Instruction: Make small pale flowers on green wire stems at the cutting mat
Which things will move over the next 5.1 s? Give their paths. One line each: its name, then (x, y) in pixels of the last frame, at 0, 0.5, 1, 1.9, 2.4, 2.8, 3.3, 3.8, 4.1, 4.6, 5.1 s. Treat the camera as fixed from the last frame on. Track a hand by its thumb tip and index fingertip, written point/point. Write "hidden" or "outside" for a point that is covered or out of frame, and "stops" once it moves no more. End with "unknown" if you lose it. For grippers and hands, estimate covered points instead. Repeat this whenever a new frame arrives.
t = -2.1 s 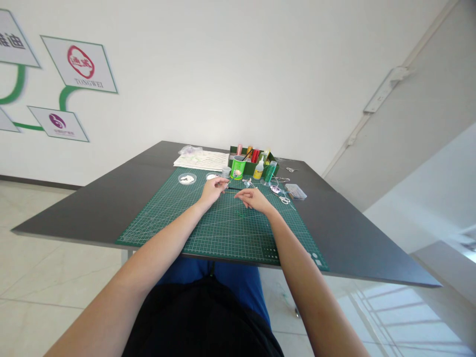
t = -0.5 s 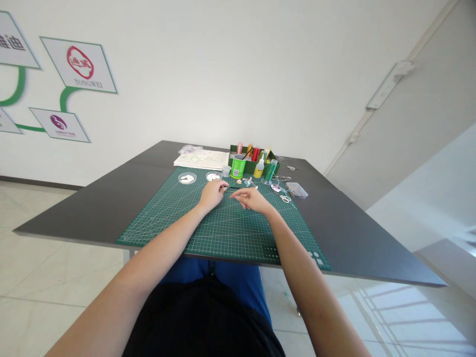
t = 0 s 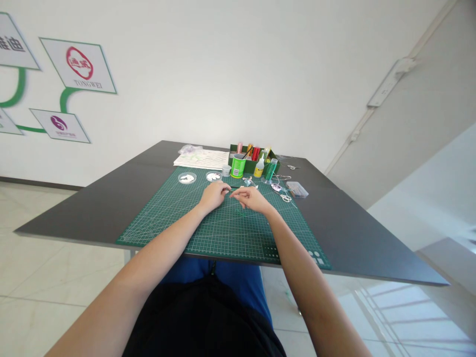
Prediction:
pale flower on green wire stem: (234, 189) (234, 194) (236, 193) (238, 193) (240, 194) (241, 195) stops
left hand: (226, 191)/(231, 191) (228, 194)/(234, 195) (230, 197)/(235, 197) (233, 199)/(236, 199) (235, 199)/(238, 200) stops
right hand: (235, 197)/(230, 199) (235, 194)/(233, 198) (236, 192)/(235, 195) (238, 190)/(236, 194) (239, 190)/(237, 193) (240, 190)/(238, 193) (241, 191)/(238, 194) (242, 191)/(239, 194) stops

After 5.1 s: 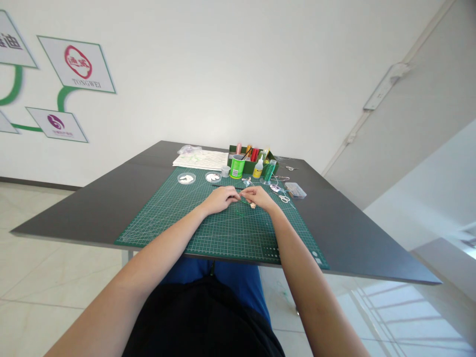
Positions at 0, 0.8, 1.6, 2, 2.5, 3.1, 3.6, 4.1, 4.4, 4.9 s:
pale flower on green wire stem: (243, 197) (244, 198) (244, 199) (244, 198) (244, 198) (241, 190) stops
left hand: (237, 200)/(240, 202) (238, 200)/(241, 201) (238, 200)/(243, 201) (238, 199)/(243, 201) (238, 197)/(242, 199) (235, 191)/(239, 190) (234, 190)/(237, 187) stops
right hand: (240, 195)/(239, 198) (240, 196)/(240, 200) (241, 197)/(240, 199) (241, 197)/(240, 199) (241, 196)/(240, 198) (244, 192)/(243, 191) (239, 195)/(237, 182) (234, 197)/(232, 191) stops

